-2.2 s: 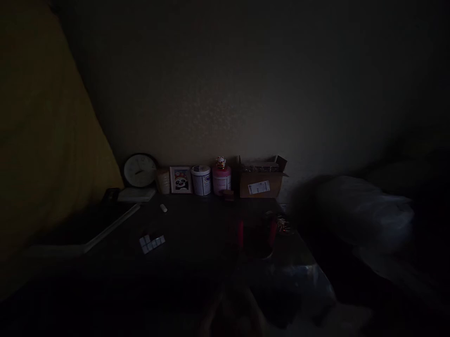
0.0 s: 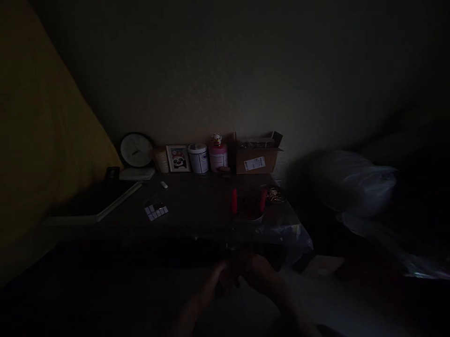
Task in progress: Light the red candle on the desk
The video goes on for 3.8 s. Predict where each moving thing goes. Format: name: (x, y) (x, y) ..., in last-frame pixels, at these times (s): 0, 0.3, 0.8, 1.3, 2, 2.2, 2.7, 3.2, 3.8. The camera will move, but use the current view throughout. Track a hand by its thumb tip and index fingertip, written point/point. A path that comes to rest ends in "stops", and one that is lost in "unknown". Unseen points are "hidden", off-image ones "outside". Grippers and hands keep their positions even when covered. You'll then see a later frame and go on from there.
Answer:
small matchbox: (226, 277) (227, 277) (227, 269) (223, 262) (221, 259) (220, 259) (220, 258) stops
left hand: (226, 258)/(235, 271) (227, 259)/(235, 273) (227, 256)/(234, 257) (220, 249)/(225, 243) (218, 248)/(223, 244) (217, 248)/(223, 242) (215, 246)/(219, 243) (210, 252)/(215, 248) (226, 246)/(227, 240)
right hand: (240, 264)/(235, 273) (240, 268)/(234, 275) (244, 257)/(238, 254) (241, 248)/(240, 251) (236, 250)/(236, 249) (231, 252)/(231, 253) (228, 255)/(227, 255) (224, 265)/(221, 267) (243, 243)/(242, 245)

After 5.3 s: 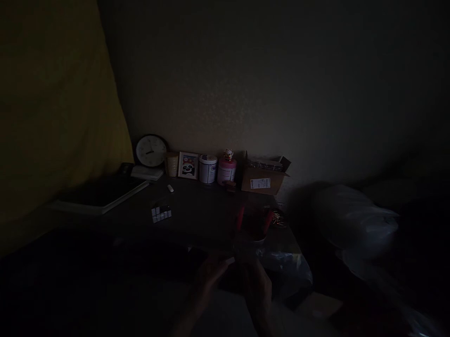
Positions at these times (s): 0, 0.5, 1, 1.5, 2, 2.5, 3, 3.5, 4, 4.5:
small matchbox: (223, 264) (221, 262) (221, 261) (220, 262) (217, 258) (210, 253) stops
wooden matchstick: hidden hidden hidden hidden (247, 248) (252, 246) (252, 245) (251, 245) (252, 236) (253, 220)
left hand: (227, 260)/(232, 251) (226, 256)/(229, 246) (226, 256)/(228, 246) (226, 256)/(226, 249) (218, 255)/(218, 251) (211, 248)/(213, 244) stops
right hand: (245, 265)/(239, 261) (245, 264)/(238, 259) (244, 263)/(236, 258) (244, 264)/(237, 256) (254, 251)/(250, 249) (259, 251)/(257, 247) (258, 250)/(255, 249) (257, 250)/(254, 248) (259, 243)/(259, 241) (260, 227)/(259, 227)

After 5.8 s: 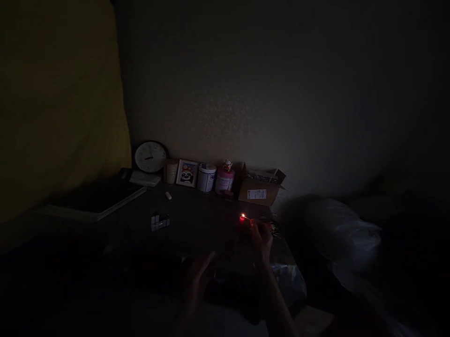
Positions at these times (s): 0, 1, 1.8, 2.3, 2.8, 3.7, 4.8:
small matchbox: (207, 264) (207, 265) (207, 264) (210, 263) (211, 265) (226, 277) (224, 281)
left hand: (208, 256)/(209, 253) (208, 257)/(210, 254) (209, 258)/(211, 254) (212, 259)/(213, 257) (212, 259)/(213, 259) (229, 275)/(224, 273) (225, 284)/(226, 271)
right hand: (253, 221)/(251, 223) (252, 221)/(250, 223) (288, 229)/(282, 233) (292, 245)/(289, 244) (285, 231)/(285, 230) (231, 279)/(230, 275) (226, 288)/(228, 275)

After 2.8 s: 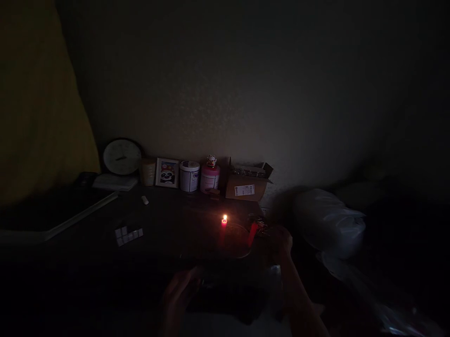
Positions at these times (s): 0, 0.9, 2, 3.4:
small matchbox: (190, 280) (206, 294) (205, 298) (203, 295)
left hand: (191, 273)/(192, 271) (209, 292)/(205, 287) (205, 302)/(207, 284) (201, 291)/(204, 281)
right hand: (274, 228)/(274, 226) (211, 297)/(210, 290) (206, 307)/(209, 289) (205, 304)/(209, 287)

